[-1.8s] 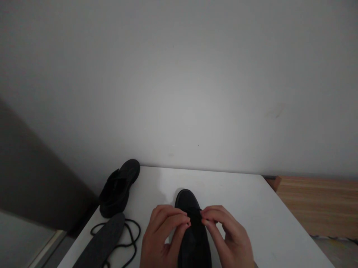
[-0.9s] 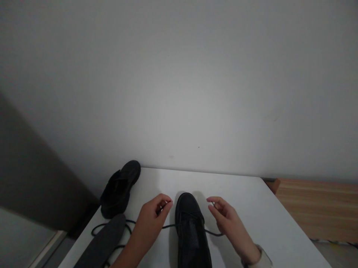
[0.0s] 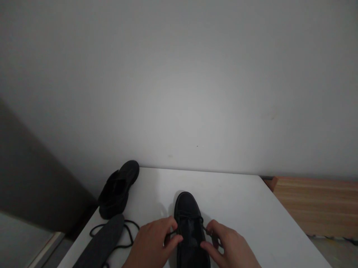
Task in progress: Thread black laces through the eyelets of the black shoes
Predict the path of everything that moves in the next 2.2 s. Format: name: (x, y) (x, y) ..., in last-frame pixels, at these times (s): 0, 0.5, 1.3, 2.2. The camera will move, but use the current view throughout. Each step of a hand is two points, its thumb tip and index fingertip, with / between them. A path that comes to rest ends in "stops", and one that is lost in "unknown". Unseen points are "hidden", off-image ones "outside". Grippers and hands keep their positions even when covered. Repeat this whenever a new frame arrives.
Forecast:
left hand: (177, 236)/(176, 236) (183, 236)/(181, 246) (173, 211)/(175, 215) (179, 226)/(180, 230)
right hand: (205, 240)/(206, 239) (201, 235)/(203, 247) (205, 214)/(203, 217) (201, 222)/(200, 225)

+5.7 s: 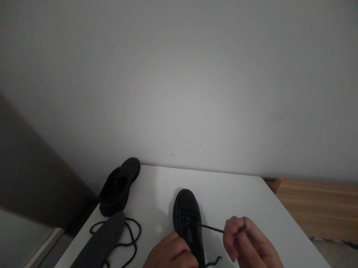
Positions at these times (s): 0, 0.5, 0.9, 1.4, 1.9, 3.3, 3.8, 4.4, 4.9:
black shoe: hidden (188, 221) (190, 227) (195, 224) (192, 222) (188, 232) (188, 228) (187, 232) (181, 226)
black shoelace: hidden (212, 215) (209, 211) (204, 214) (201, 214) hidden (189, 221) (179, 232) (165, 213)

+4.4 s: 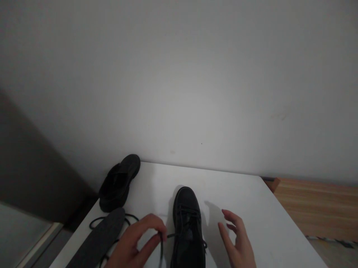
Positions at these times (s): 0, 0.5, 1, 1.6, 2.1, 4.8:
black shoe: (188, 229) (182, 224) (182, 222) (183, 224) (185, 222) (188, 209)
black shoelace: (180, 229) (165, 210) (181, 214) (182, 214) (183, 214) (196, 224)
left hand: (161, 233)/(164, 238) (142, 187)/(142, 184) (170, 222)/(174, 223) (175, 218)/(177, 223) (177, 219)/(181, 220) (192, 219)/(197, 218)
right hand: (220, 224)/(222, 213) (181, 231)/(183, 229) (185, 226)/(183, 229) (185, 227)/(183, 227) (187, 225)/(183, 226) (206, 231)/(191, 231)

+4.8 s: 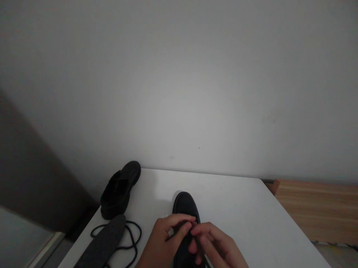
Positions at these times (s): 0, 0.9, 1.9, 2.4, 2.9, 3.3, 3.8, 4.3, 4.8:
black shoe: (186, 212) (186, 212) (190, 227) (188, 230) (187, 231) stops
black shoelace: (193, 227) (187, 220) (190, 222) (190, 224) (187, 225) stops
left hand: (189, 222)/(195, 222) (167, 205)/(169, 213) (185, 235)/(194, 238) (173, 252)/(177, 260) (175, 257)/(175, 258) (170, 228)/(173, 232) (172, 227)/(169, 229) (170, 230)/(172, 233) (174, 233)/(175, 240)
right hand: (202, 232)/(189, 234) (213, 207)/(209, 204) (205, 234)/(199, 235) (204, 244)/(204, 252) (202, 243)/(204, 251) (197, 242)/(195, 245) (197, 242)/(193, 247) (196, 243)/(192, 246) (196, 242)/(190, 241)

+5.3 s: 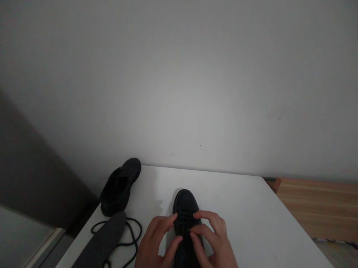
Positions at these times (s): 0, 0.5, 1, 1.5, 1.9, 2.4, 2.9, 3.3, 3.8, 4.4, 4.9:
black shoe: (186, 229) (188, 221) (190, 225) (191, 223) (194, 221) stops
black shoelace: (186, 222) (188, 221) (191, 226) (192, 224) (195, 221) (192, 224) (194, 225) (195, 224) (192, 224) (199, 227) (196, 224)
left hand: (178, 235)/(181, 220) (181, 238)/(192, 237) (182, 241)/(190, 240) (181, 240)/(187, 241) (190, 224)/(192, 233) (199, 231)/(201, 234) (193, 228)/(197, 231) (197, 234)/(203, 232) (185, 230)/(187, 237) (199, 233)/(198, 228) (194, 231)/(197, 231)
right hand: (198, 233)/(191, 235) (194, 237)/(190, 232) (200, 228)/(197, 236) (215, 226)/(207, 235) (205, 222)/(203, 226) (195, 225)/(193, 226) (198, 244)/(196, 241) (199, 226)/(190, 216) (204, 224)/(199, 226) (205, 231)/(202, 233) (200, 233)/(195, 227)

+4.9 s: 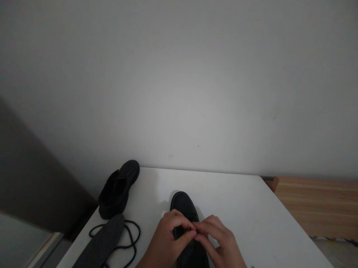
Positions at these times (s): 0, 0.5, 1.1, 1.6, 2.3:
left hand: (192, 232)/(194, 233) (189, 239)/(190, 237) (184, 230)/(190, 239) (184, 229)/(191, 234) (177, 242)/(174, 224)
right hand: (197, 234)/(192, 228) (198, 242)/(195, 245) (196, 233)/(189, 228) (195, 227)/(190, 232) (202, 230)/(199, 215)

